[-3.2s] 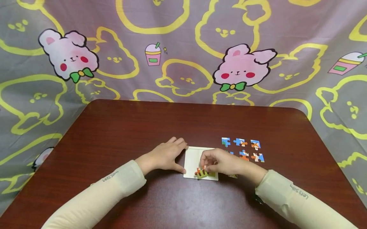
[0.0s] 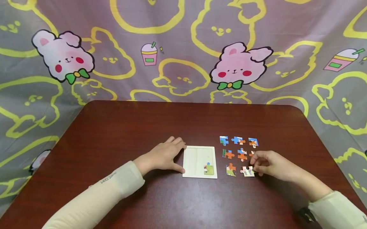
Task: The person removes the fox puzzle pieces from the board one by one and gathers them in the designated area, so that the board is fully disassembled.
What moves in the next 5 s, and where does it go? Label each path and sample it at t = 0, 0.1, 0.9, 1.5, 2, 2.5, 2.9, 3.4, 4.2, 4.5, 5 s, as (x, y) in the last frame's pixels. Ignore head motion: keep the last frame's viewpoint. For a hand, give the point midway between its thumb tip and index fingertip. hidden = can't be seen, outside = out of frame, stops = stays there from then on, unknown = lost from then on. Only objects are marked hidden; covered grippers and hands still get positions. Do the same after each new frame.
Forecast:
green corner puzzle piece with blue tab: (209, 169) (209, 169) (209, 169) (209, 169) (209, 169) (209, 169) (209, 169) (209, 171) (212, 170) (215, 168) (224, 163)
right hand: (252, 168) (253, 168) (237, 162) (216, 166) (209, 167) (210, 169) (210, 168) (210, 167) (211, 166) (215, 164) (224, 159)

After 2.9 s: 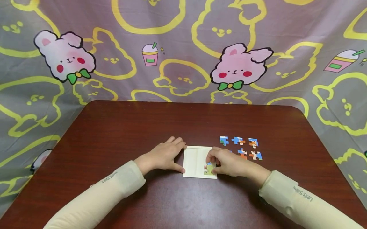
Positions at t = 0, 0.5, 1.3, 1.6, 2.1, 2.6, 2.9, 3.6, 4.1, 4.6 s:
green corner puzzle piece with blue tab: (209, 169) (209, 171) (212, 170) (215, 168) (224, 163) (241, 158) (252, 157) (265, 163) (266, 169) (265, 171)
right hand: (210, 168) (210, 167) (211, 166) (215, 164) (224, 160) (241, 152) (252, 151) (265, 156) (265, 162) (264, 164)

